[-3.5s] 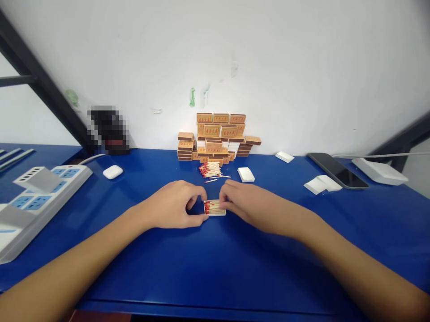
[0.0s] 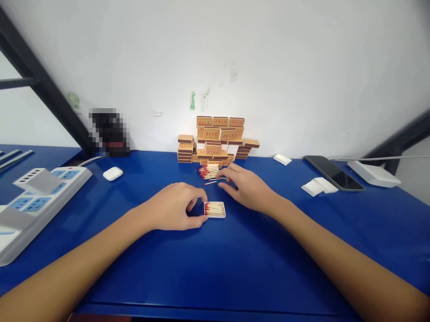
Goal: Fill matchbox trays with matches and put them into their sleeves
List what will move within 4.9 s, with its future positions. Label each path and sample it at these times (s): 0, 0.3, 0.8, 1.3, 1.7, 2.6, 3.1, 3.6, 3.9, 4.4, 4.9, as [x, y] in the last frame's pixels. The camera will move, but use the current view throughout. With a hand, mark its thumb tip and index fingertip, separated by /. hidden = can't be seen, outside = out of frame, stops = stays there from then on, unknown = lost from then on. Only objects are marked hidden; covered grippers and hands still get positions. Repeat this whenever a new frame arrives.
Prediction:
few red-tipped matches: [214, 181] [215, 180] [212, 181] [212, 182] [208, 184] [215, 191] [218, 193] [221, 192] [219, 190] [212, 204] [220, 187]
right hand: [222, 184]/[218, 180] [228, 178]/[228, 180] [219, 178]/[220, 181] [220, 178]/[220, 181] [214, 182]/[214, 186] [216, 187]/[221, 193] [223, 191]/[227, 197] [229, 190]/[231, 197] [227, 190]/[229, 196] [217, 200]/[218, 204] [223, 188]/[221, 190]

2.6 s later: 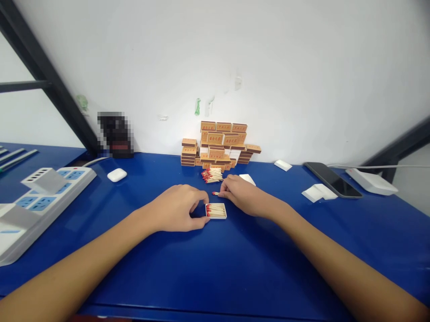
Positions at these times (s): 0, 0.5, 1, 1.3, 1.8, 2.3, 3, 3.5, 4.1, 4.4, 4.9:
few red-tipped matches: [218, 194] [222, 196] [225, 196] [223, 193] [216, 207] [223, 191] [215, 206] [214, 206] hidden hidden hidden
right hand: [219, 190]/[223, 196] [226, 195]/[230, 200] [232, 194]/[234, 200] [230, 193]/[232, 200] [220, 203]/[221, 207] [226, 191]/[224, 193] [222, 202]/[221, 206] [219, 205]/[218, 210] [219, 204]/[221, 210] stops

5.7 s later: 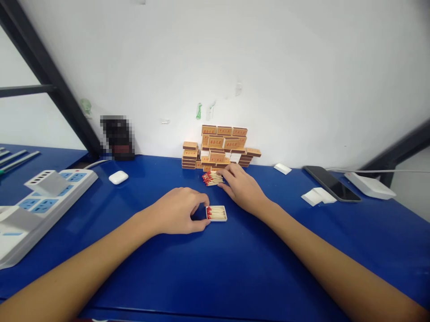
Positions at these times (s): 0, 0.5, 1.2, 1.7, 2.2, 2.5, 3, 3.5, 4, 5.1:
few red-tipped matches: hidden [217, 181] [216, 206] [215, 210] [215, 209] hidden hidden hidden hidden hidden
few red-tipped matches: hidden hidden hidden hidden hidden [219, 191] [221, 195] [222, 196] [223, 196] [218, 200]
right hand: [221, 183]/[217, 176] [222, 184]/[223, 184] [226, 205]/[225, 207] [225, 210]/[220, 213] [223, 206]/[222, 209] [228, 193]/[226, 192] [224, 193]/[227, 196] [230, 196]/[233, 200] [231, 196]/[232, 200] [226, 197]/[227, 203]

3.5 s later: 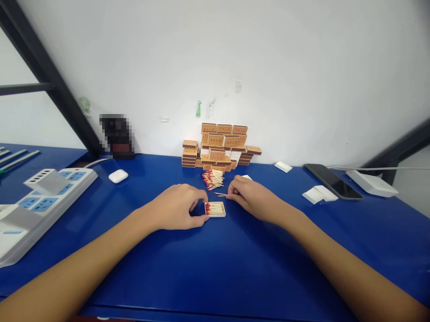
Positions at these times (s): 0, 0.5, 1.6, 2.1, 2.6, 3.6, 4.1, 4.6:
few red-tipped matches: [222, 194] [222, 194] [218, 198] [214, 208] hidden hidden hidden hidden
right hand: [230, 193]/[232, 198] [230, 194]/[232, 197] [226, 195]/[227, 200] [222, 207]/[223, 212] [241, 183]/[251, 179] [211, 230]/[213, 212] [205, 231]/[213, 219] [206, 224]/[208, 201]

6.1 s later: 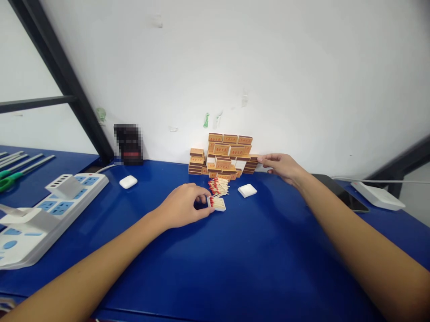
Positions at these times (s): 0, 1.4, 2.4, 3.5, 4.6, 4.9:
white matchbox tray with matches: [217, 204] [228, 204] [233, 211] [232, 202] [234, 203] [235, 198]
orange matchbox sleeve: [257, 157] [209, 192] [214, 199] [216, 201] [225, 201] [227, 197]
left hand: [214, 209]/[213, 202] [204, 200]/[202, 190] [208, 207]/[207, 196] [211, 209]/[211, 198] [220, 210]/[217, 195] [224, 210]/[216, 193]
right hand: [256, 159]/[260, 161] [231, 210]/[224, 199] [241, 216]/[228, 200] [239, 211]/[238, 201] [234, 214]/[231, 199] [233, 206]/[231, 191]

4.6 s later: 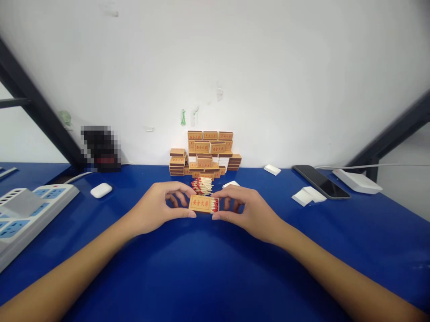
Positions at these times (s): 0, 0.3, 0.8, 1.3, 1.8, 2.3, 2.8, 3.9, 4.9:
orange matchbox sleeve: [200, 204] [201, 199] [200, 195] [203, 198] [203, 213] [199, 212] [189, 199] [177, 151] [176, 152]
left hand: [197, 213]/[195, 197] [200, 213]/[194, 196] [201, 208]/[193, 191] [209, 216]/[203, 191] [209, 224]/[206, 194] [209, 226]/[199, 205] [199, 211]/[190, 190] [192, 155]/[167, 144] [194, 198]/[194, 201]
right hand: [212, 216]/[211, 200] [211, 208]/[210, 191] [208, 210]/[202, 189] [208, 209]/[203, 185] [205, 214]/[198, 205] [201, 225]/[199, 197] [210, 209]/[209, 192] [224, 198]/[223, 205] [237, 187]/[240, 179]

